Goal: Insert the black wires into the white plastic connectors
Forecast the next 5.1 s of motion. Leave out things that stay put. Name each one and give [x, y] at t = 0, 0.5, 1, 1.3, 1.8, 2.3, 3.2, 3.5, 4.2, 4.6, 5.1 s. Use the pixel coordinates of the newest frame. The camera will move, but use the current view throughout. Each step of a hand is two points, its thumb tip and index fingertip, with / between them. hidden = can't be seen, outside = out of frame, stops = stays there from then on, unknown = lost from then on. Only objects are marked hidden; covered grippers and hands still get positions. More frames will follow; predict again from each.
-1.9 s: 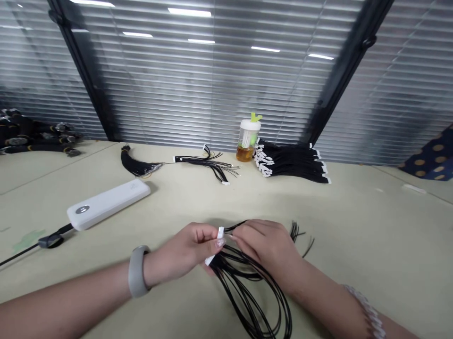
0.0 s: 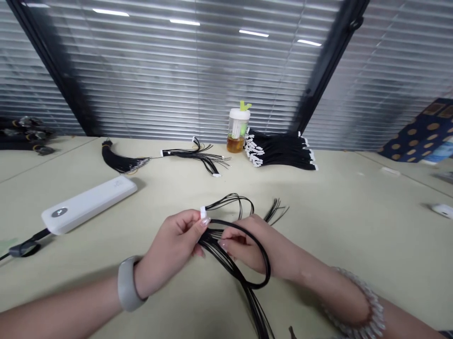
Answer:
black wire harness with white connectors: [228, 250] [227, 244] [231, 234] [226, 230] [225, 232] [226, 234] [232, 245] [236, 251] [234, 248] stops
left hand: [212, 219]/[201, 237] [210, 219]/[198, 237] [213, 218]/[201, 235] [208, 213]/[200, 228] [206, 211]/[203, 228] [209, 213]/[202, 230] [209, 221]/[201, 241] [217, 228]/[206, 248] [214, 229]/[201, 250] [213, 233]/[204, 251] [209, 237]/[198, 255]
right hand: [225, 244]/[234, 257] [239, 238]/[240, 245] [284, 178]/[275, 162] [275, 182]/[271, 178] [234, 232]/[241, 238] [236, 221]/[247, 232] [238, 209]/[238, 215] [233, 217]/[238, 230] [259, 194]/[261, 208] [246, 228]/[256, 245] [246, 223]/[253, 243]

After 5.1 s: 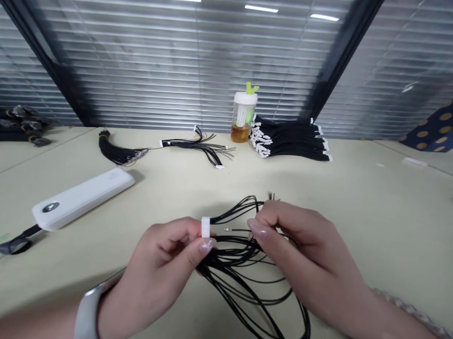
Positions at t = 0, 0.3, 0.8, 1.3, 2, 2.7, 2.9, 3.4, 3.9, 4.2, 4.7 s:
black wire harness with white connectors: [236, 256] [239, 251] [232, 257] [235, 264] [239, 270] [235, 245] [236, 249] [239, 265] [239, 269] [241, 267] [244, 283]
left hand: [211, 240]/[199, 260] [213, 228]/[199, 251] [211, 239]/[216, 237] [213, 240]/[211, 257] [219, 244]/[206, 268] [203, 212]/[199, 229] [205, 215]/[196, 238] [218, 232]/[208, 253] [218, 241]/[208, 264] [218, 239]/[206, 263] [224, 249]/[205, 274]
right hand: [256, 226]/[265, 251] [260, 203]/[260, 215] [256, 239]/[246, 244] [259, 237]/[245, 237] [248, 230]/[247, 240] [316, 153]/[327, 167] [283, 180]/[285, 193] [248, 225]/[262, 248] [245, 231]/[252, 253] [244, 229]/[252, 249] [240, 237]/[248, 254]

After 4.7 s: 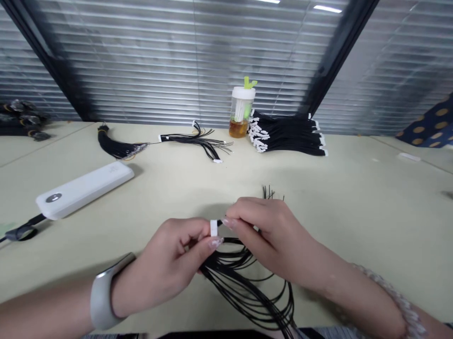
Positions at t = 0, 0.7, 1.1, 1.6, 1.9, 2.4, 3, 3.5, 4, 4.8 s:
black wire harness with white connectors: [235, 264] [234, 269] [235, 271] [238, 261] [241, 256] [232, 233] [228, 244] [230, 246] [232, 254] [230, 251]
left hand: [218, 234]/[200, 257] [216, 238]/[202, 261] [215, 240]/[200, 261] [215, 229]/[200, 252] [213, 224]/[206, 243] [202, 203]/[201, 216] [206, 207]/[199, 223] [204, 213]/[197, 227] [203, 215]/[199, 227] [205, 218]/[201, 231]
right hand: [233, 223]/[240, 238] [253, 237]/[238, 241] [247, 238]/[230, 243] [242, 210]/[243, 220] [255, 184]/[253, 189] [247, 209]/[263, 205] [223, 230]/[229, 243] [225, 231]/[232, 248] [224, 233]/[238, 248] [222, 235]/[235, 247]

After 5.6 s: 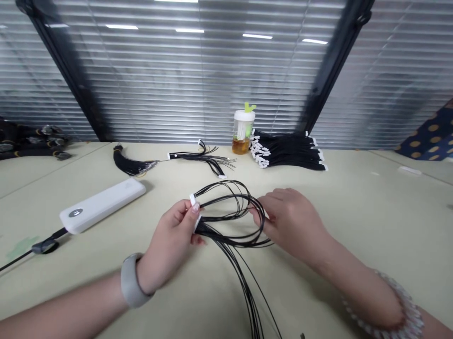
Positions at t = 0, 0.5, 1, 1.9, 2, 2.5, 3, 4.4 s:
black wire harness with white connectors: [226, 231] [223, 222] [226, 224] [228, 231] [228, 231] [229, 247] [232, 262] [230, 266]
left hand: [205, 205]/[202, 218] [203, 201]/[202, 214] [206, 203]/[204, 219] [204, 201]/[204, 216] [206, 202]/[205, 218] [208, 208]/[208, 225] [210, 214]/[201, 243] [212, 217]/[208, 240]
right hand: [257, 211]/[266, 222] [248, 221]/[247, 227] [244, 232]/[240, 241] [273, 188]/[268, 184] [282, 175]/[275, 172] [243, 205]/[244, 212] [233, 213]/[235, 220] [237, 231]/[238, 245]

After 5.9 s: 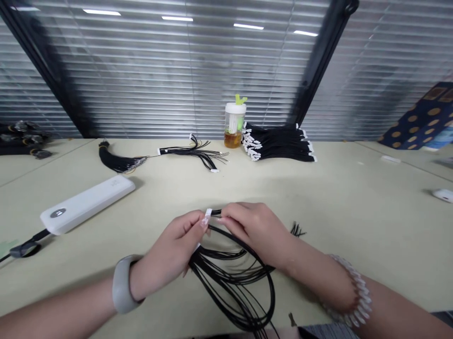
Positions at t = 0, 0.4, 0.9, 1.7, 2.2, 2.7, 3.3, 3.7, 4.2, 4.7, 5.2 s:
black wire harness with white connectors: [228, 264] [226, 245] [220, 252] [221, 248] [224, 238] [225, 241] [226, 248] [226, 254] [229, 259] [226, 254] [220, 240]
left hand: [211, 219]/[206, 240] [205, 206]/[198, 228] [201, 204]/[195, 227] [201, 203]/[200, 221] [200, 203]/[201, 220] [201, 204]/[202, 223] [203, 211]/[202, 230] [209, 215]/[205, 234] [213, 222]/[203, 240] [209, 212]/[202, 234] [199, 201]/[200, 217]
right hand: [222, 218]/[227, 226] [230, 210]/[231, 200] [220, 244]/[245, 258] [231, 235]/[234, 246] [284, 159]/[276, 152] [239, 189]/[240, 194] [224, 212]/[234, 226] [224, 213]/[233, 228] [223, 217]/[227, 230] [227, 213]/[232, 216] [230, 229]/[269, 237]

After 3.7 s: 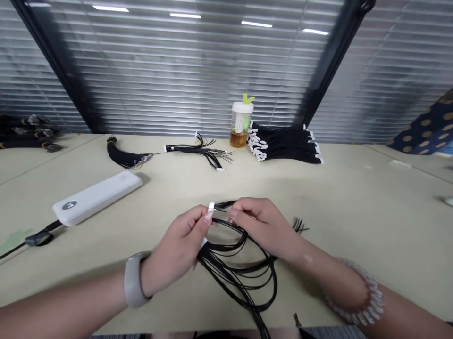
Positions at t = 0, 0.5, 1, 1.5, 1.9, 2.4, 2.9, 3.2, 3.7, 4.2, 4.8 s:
black wire harness with white connectors: [232, 252] [234, 257] [232, 252] [226, 238] [224, 244] [228, 256] [226, 251] [227, 233] [232, 241] [231, 247] [230, 248]
left hand: [215, 213]/[211, 232] [219, 220]/[209, 237] [216, 211]/[208, 231] [206, 200]/[205, 215] [204, 201]/[205, 216] [207, 207]/[202, 225] [208, 202]/[204, 219] [205, 199]/[206, 213] [208, 205]/[207, 222] [210, 208]/[207, 229] [210, 207]/[206, 230]
right hand: [230, 212]/[239, 227] [229, 216]/[233, 229] [232, 212]/[238, 215] [237, 228]/[276, 238] [230, 237]/[255, 250] [222, 249]/[230, 264] [232, 239]/[234, 248] [263, 199]/[262, 204] [261, 181]/[255, 166] [232, 210]/[233, 216] [234, 209]/[239, 219]

